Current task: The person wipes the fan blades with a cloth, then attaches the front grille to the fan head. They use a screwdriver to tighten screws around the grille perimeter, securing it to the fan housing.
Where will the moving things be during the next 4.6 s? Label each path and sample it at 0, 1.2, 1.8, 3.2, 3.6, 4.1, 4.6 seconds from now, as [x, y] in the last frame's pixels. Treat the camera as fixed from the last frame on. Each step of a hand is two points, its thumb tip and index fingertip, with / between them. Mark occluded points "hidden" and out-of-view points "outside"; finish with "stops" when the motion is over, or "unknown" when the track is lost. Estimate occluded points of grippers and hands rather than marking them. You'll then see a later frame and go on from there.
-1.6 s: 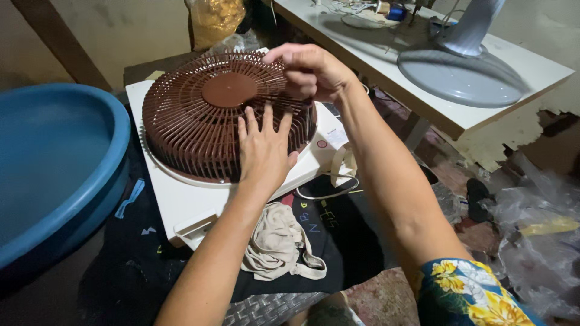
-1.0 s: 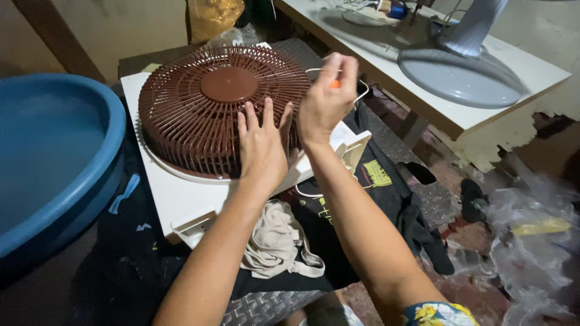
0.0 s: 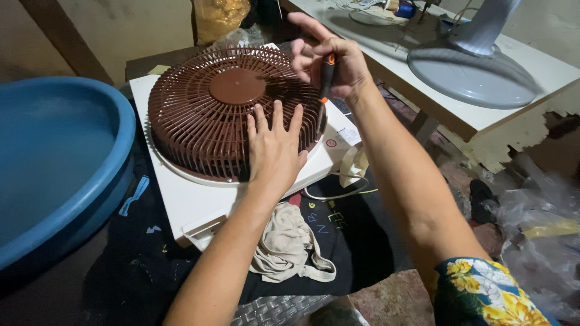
black and orange screwdriver: [324, 94] [330, 91] [322, 96] [320, 114] [326, 100] [320, 100] [307, 104]
left hand: [305, 155]/[298, 103] [304, 153]/[298, 103] [304, 153]/[298, 103] [304, 155]/[293, 115] [304, 153]/[296, 104] [304, 153]/[296, 103] [304, 151]/[294, 110]
right hand: [317, 47]/[292, 22] [324, 37]/[307, 31] [313, 48]/[297, 43] [325, 39]/[312, 36] [326, 58]/[312, 54] [313, 47]/[302, 47] [275, 59]/[257, 68]

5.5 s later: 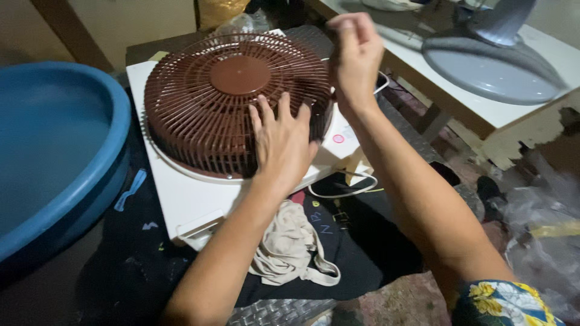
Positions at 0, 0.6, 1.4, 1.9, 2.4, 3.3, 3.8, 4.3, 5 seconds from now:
left hand: [316, 144]/[304, 107] [327, 98]/[326, 92] [319, 106]/[313, 99] [339, 99]/[324, 101] [312, 103]/[314, 97] [340, 99]/[321, 103] [306, 106]/[309, 100] [309, 104]/[319, 96] [338, 100]/[314, 99]
right hand: [344, 21]/[332, 26] [328, 16]/[306, 31] [347, 18]/[331, 18] [317, 30]/[285, 34] [324, 19]/[307, 14] [312, 41]/[277, 34] [314, 17]/[296, 6] [367, 26]/[353, 16] [310, 37]/[275, 38]

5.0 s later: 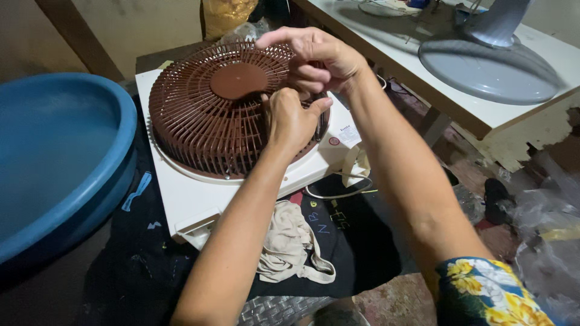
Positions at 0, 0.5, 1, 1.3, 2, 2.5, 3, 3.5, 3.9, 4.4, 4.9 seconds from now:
black and orange screwdriver: [317, 98] [314, 94] [316, 114] [326, 96] [312, 97] [313, 93] [316, 94] [319, 95] [320, 100] [312, 94] [317, 95]
left hand: [330, 101]/[308, 101] [299, 108]/[298, 104] [297, 112]/[300, 97] [329, 105]/[314, 100] [321, 108]/[299, 111] [311, 104]/[304, 102] [317, 104]/[322, 96] [321, 107]/[305, 103] [327, 107]/[308, 108] [302, 109]/[308, 98] [308, 109]/[304, 101]
right hand: [299, 42]/[267, 44] [306, 28]/[286, 14] [332, 30]/[315, 18] [308, 49]/[278, 33] [288, 32]/[262, 38] [301, 19]/[296, 27] [337, 20]/[332, 10] [296, 39]/[279, 35] [303, 50]/[266, 39] [296, 25]/[277, 21] [305, 32]/[290, 32]

